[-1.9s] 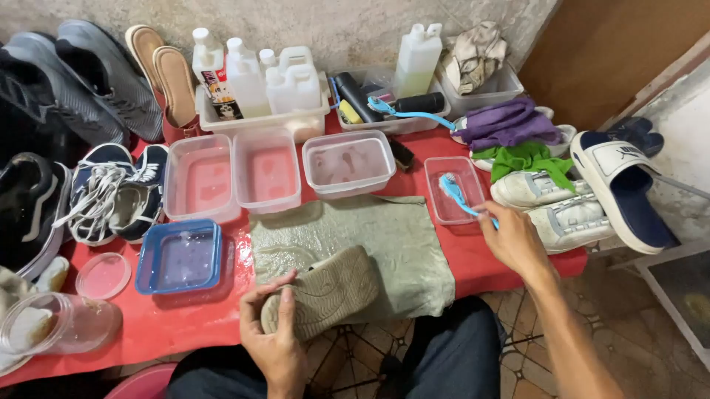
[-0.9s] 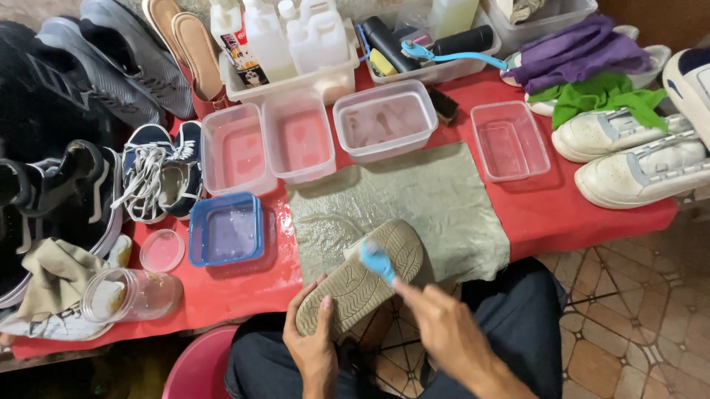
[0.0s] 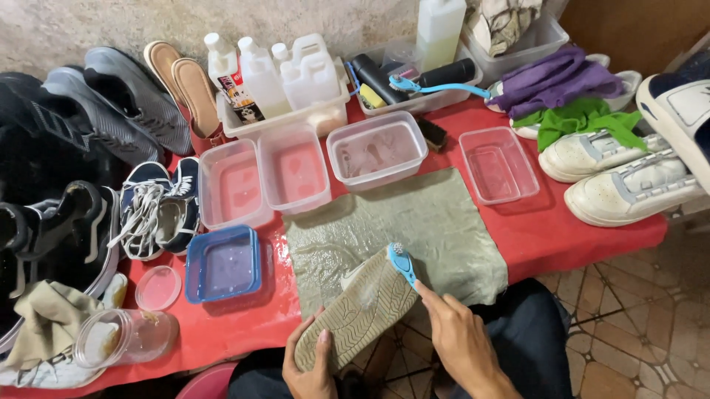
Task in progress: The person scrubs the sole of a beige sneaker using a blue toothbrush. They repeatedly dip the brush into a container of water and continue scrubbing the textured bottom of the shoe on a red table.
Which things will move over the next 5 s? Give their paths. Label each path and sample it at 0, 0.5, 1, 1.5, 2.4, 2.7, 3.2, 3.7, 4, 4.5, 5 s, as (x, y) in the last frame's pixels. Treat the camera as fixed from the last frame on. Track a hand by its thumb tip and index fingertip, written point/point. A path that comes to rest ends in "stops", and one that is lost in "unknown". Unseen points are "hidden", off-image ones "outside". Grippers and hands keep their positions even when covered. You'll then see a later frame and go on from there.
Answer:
blue toothbrush: (412, 277) (408, 266) (413, 262) (410, 265) (376, 328) (379, 325) (393, 336) (408, 323) (404, 342) (400, 348) (405, 328)
right hand: (428, 307)/(415, 282) (425, 295)/(414, 273) (429, 288)/(418, 269) (428, 295)/(414, 272) (406, 359)/(385, 332) (413, 357)/(387, 327) (427, 371)/(403, 337) (433, 357)/(416, 325) (432, 376)/(415, 343) (434, 383)/(411, 350) (436, 361)/(414, 328)

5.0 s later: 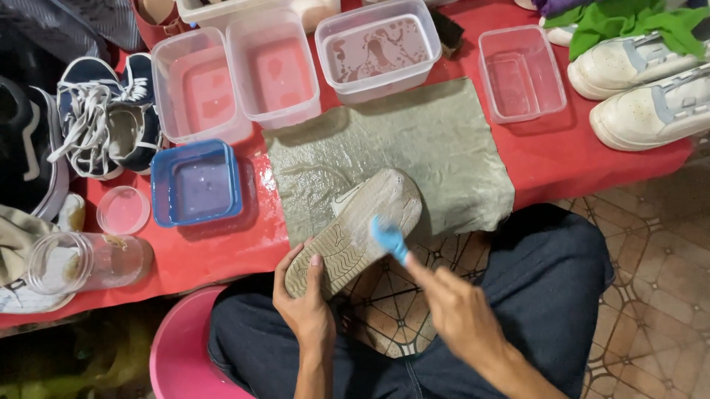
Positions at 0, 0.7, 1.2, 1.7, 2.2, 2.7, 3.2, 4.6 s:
blue toothbrush: (401, 253) (426, 213) (428, 216) (430, 235) (429, 232) (426, 235) (406, 187) (408, 202)
left hand: (314, 256)/(304, 250) (316, 256)/(305, 247) (316, 257)/(305, 250) (315, 256)/(304, 248) (316, 257)/(305, 250) (315, 254)/(304, 247) (318, 257)/(307, 247) (328, 257)/(317, 241)
right hand: (430, 285)/(410, 253) (442, 247)/(432, 217) (446, 252)/(436, 223) (445, 269)/(436, 239) (446, 267)/(436, 237) (443, 269)/(432, 239) (427, 216)/(415, 195) (418, 228)/(411, 192)

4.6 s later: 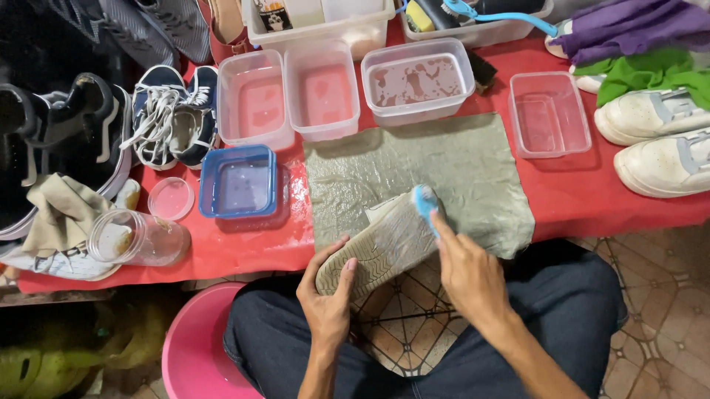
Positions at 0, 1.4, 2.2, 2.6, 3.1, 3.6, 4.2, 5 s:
blue toothbrush: (432, 219) (412, 234) (443, 232) (453, 243) (451, 221) (436, 210) (456, 224) (449, 226)
left hand: (353, 259)/(344, 243) (346, 255)/(340, 241) (339, 252)/(333, 240) (334, 247)/(328, 238) stops
right hand: (438, 245)/(435, 210) (436, 264)/(410, 227) (449, 255)/(445, 222) (462, 260)/(452, 232) (460, 229)/(447, 208) (445, 220)/(433, 195) (466, 237)/(454, 212) (461, 238)/(446, 215)

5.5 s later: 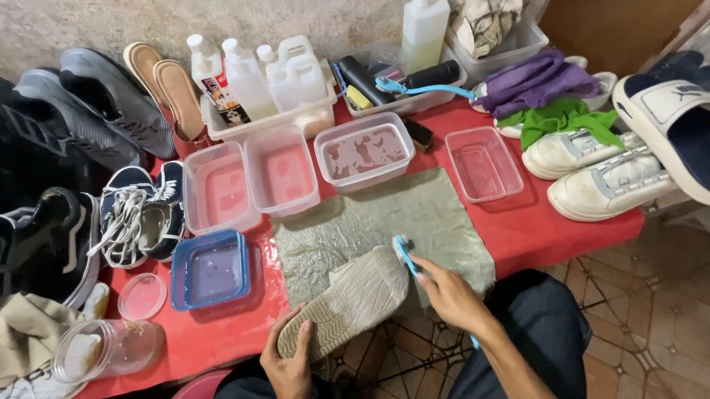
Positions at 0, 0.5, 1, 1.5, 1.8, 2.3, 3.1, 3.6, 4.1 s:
blue toothbrush: (413, 268) (403, 260) (412, 266) (416, 280) (398, 254) (401, 257) (412, 267) (390, 279) (398, 264)
right hand: (421, 275)/(410, 256) (410, 263)/(398, 246) (421, 272)/(404, 253) (428, 290)/(408, 268) (408, 263)/(393, 242) (410, 264)/(394, 244) (421, 274)/(407, 254) (407, 298)/(388, 265) (410, 276)/(395, 248)

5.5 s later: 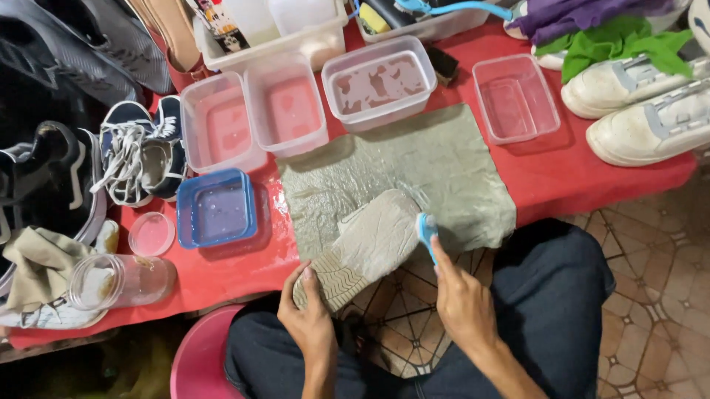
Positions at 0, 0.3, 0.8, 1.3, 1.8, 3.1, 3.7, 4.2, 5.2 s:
blue toothbrush: (432, 248) (424, 258) (419, 237) (401, 249) (419, 206) (383, 228) (369, 238) (408, 216) (417, 254)
right hand: (429, 283)/(424, 247) (432, 281)/(427, 249) (431, 259)/(420, 223) (419, 265)/(397, 232) (428, 213)/(412, 191) (417, 254)/(385, 216) (398, 253)/(365, 225) (428, 242)/(412, 204) (429, 277)/(420, 243)

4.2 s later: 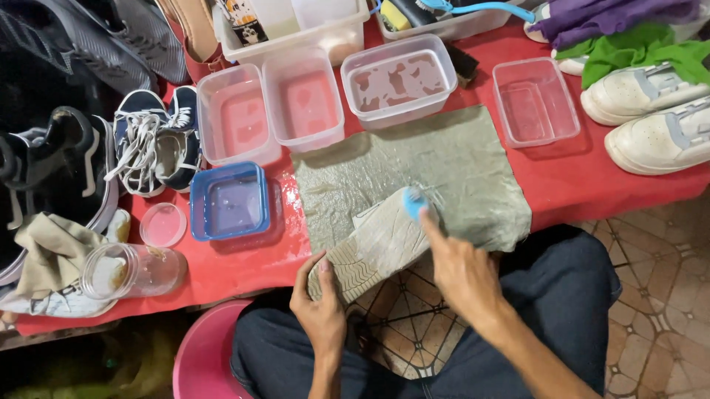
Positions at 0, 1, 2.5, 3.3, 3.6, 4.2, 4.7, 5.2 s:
blue toothbrush: (423, 217) (430, 256) (393, 264) (388, 233) (382, 247) (394, 266) (412, 259) (439, 255)
left hand: (323, 263)/(326, 256) (319, 261)/(325, 258) (321, 263)/(326, 259) (383, 303)/(328, 237) (364, 303)/(338, 233) (369, 306)/(343, 237) stops
right hand: (442, 244)/(427, 206) (441, 279)/(433, 245) (428, 295)/(392, 256) (423, 260)/(388, 221) (411, 270)/(378, 237) (431, 300)/(395, 262) (444, 289)/(416, 250) (450, 279)/(440, 241)

